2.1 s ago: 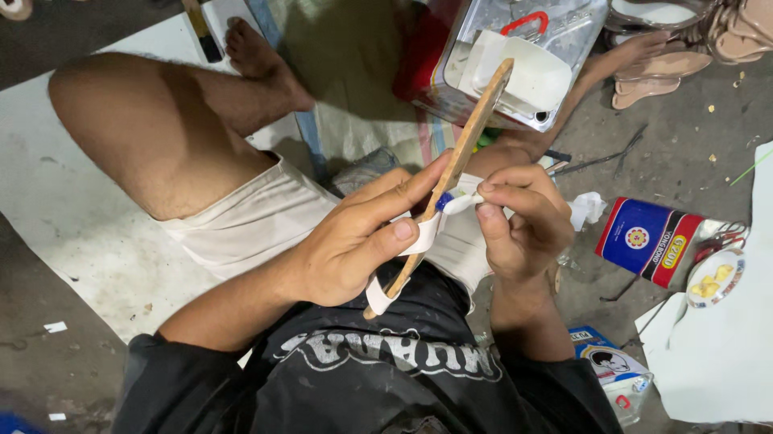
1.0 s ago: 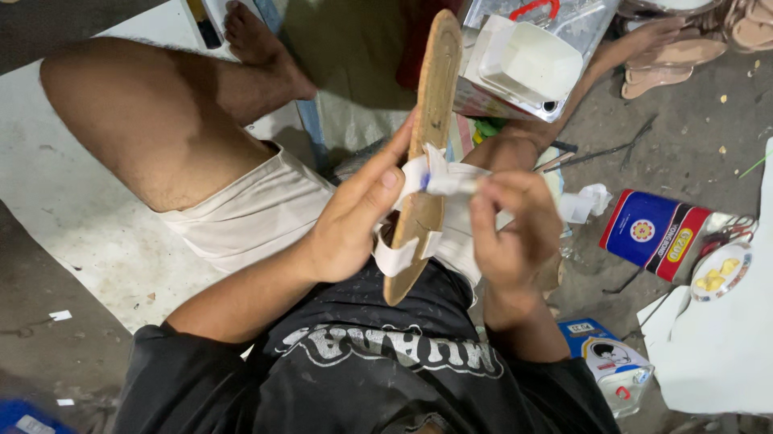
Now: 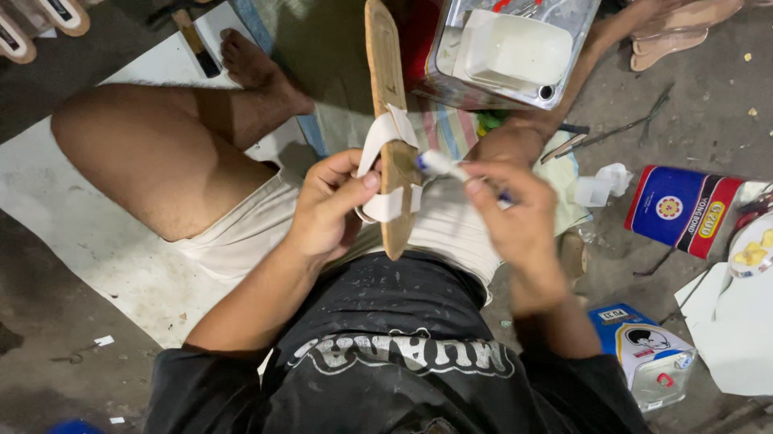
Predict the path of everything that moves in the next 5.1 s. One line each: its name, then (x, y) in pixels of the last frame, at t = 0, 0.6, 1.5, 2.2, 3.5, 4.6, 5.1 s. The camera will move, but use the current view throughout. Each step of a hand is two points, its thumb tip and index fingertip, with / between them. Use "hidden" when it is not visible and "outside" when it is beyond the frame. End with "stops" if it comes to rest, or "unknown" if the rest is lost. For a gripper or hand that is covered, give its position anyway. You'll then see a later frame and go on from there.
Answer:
tan sandal with white straps: (389, 133) (410, 139) (391, 126) (394, 160) outside stops
tan sandal with white straps: hidden hidden hidden hidden outside outside (353, 11)
blue and white toothbrush: (461, 175) (450, 199) (509, 129) (576, 73) (468, 98) (472, 137) (463, 161)
left hand: (375, 182)/(385, 169) (393, 198)/(404, 178) (393, 207)/(408, 170) (353, 234)/(349, 213) unknown
right hand: (472, 178)/(471, 164) (460, 196)/(464, 185) (486, 162)/(467, 140) (474, 170)/(502, 127) (441, 103)/(449, 99) (446, 153)/(445, 146) (420, 173)/(423, 143)

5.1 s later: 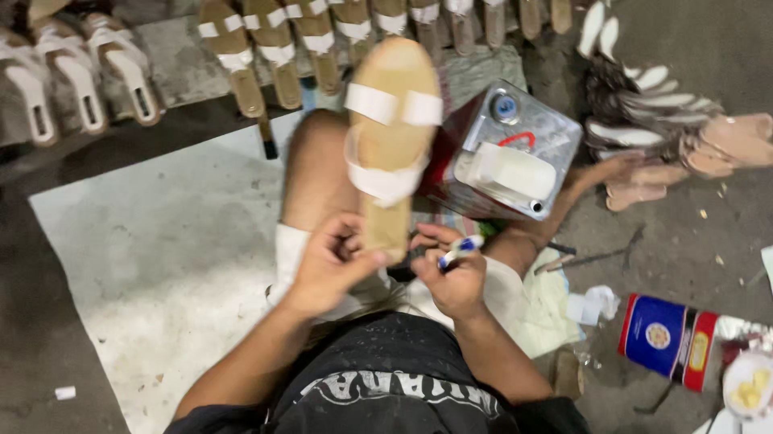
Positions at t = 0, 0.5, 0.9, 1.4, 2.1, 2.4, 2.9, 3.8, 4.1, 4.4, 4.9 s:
tan sandal with white straps: (390, 147) (410, 249) (401, 261) (383, 211) (423, 222) (426, 224) (439, 248) (453, 262) (454, 268) (453, 264) (451, 281)
blue and white toothbrush: (457, 252) (486, 280) (523, 176) (544, 219) (471, 252) (465, 251) (465, 264) (481, 259) (480, 264) (488, 272) (488, 246)
left hand: (372, 253)/(363, 217) (383, 214)/(402, 201) (386, 242)/(387, 210) (405, 240)/(373, 187) (445, 267)/(432, 242) (449, 273)/(435, 242) (445, 281)/(441, 230) (441, 289)/(453, 212) (443, 266)/(450, 199) (441, 259)/(445, 192) (435, 268)/(443, 206)
right hand: (424, 258)/(427, 236) (454, 302)/(446, 288) (530, 182)/(528, 174) (550, 225)/(549, 216) (478, 262)/(481, 250) (472, 264)/(476, 252) (472, 270)/(477, 259) (491, 260)/(495, 250) (493, 261)/(498, 252) (501, 270)/(503, 261) (502, 253)/(502, 243)

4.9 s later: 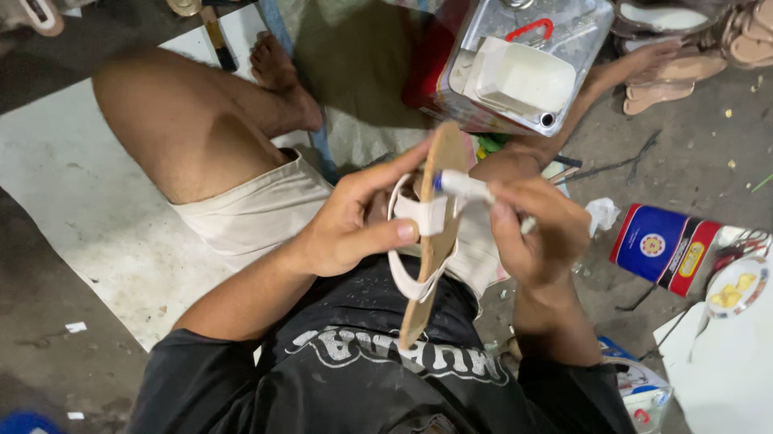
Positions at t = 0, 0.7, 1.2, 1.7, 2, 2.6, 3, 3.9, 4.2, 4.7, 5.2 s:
tan sandal with white straps: (431, 234) (402, 235) (404, 210) (428, 221) (425, 212) (405, 184) (413, 188) (428, 174) (386, 152) (374, 174) (408, 192)
blue and white toothbrush: (481, 190) (530, 84) (505, 186) (464, 211) (462, 225) (463, 245) (464, 234) (496, 213) (550, 114) (561, 140) (439, 215)
left hand: (407, 226)/(424, 141) (386, 245)/(394, 154) (392, 208)/(388, 123) (414, 228)/(413, 132) (408, 219)/(399, 123) (395, 199)/(356, 107) (407, 205)/(368, 114) (403, 193)/(403, 145) (398, 204)/(369, 127) (406, 195)/(379, 146) (405, 205)/(400, 198)
right hand: (497, 198)/(499, 188) (542, 77)/(543, 69) (511, 193)/(513, 176) (472, 216)/(478, 206) (472, 228)/(480, 219) (474, 242)/(481, 233) (477, 236)/(483, 226) (477, 207)/(500, 185) (547, 112)/(551, 102) (569, 141)/(573, 135) (443, 226)/(445, 211)

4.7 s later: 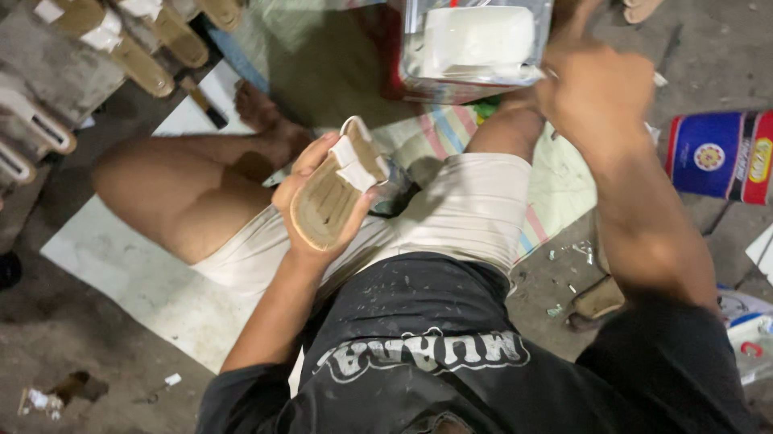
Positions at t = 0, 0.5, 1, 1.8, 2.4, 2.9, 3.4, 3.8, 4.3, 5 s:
tan sandal with white straps: (336, 187) (368, 197) (365, 180) (391, 177) (390, 209) (388, 206) (380, 206) (370, 170) (377, 171) (356, 162)
blue and white toothbrush: (534, 75) (418, 203) (416, 223) (440, 150) (443, 147) (437, 146) (439, 176) (544, 243) (549, 181) (512, 19)
left hand: (378, 195)/(327, 161) (373, 208)/(356, 207) (376, 179)/(353, 190) (393, 220)/(377, 161) (375, 245)/(385, 177) (371, 241)/(382, 173) (364, 234)/(379, 159) (361, 219)/(365, 158) (376, 198)/(367, 171) (346, 181)/(360, 186)
right hand: (542, 73)/(546, 64) (426, 213)/(422, 197) (427, 228)/(425, 214) (450, 166)/(454, 151) (452, 151)/(459, 135) (450, 147)/(453, 133) (454, 168)/(453, 156) (521, 232)/(517, 214) (543, 188)/(543, 162) (516, 24)/(519, 11)

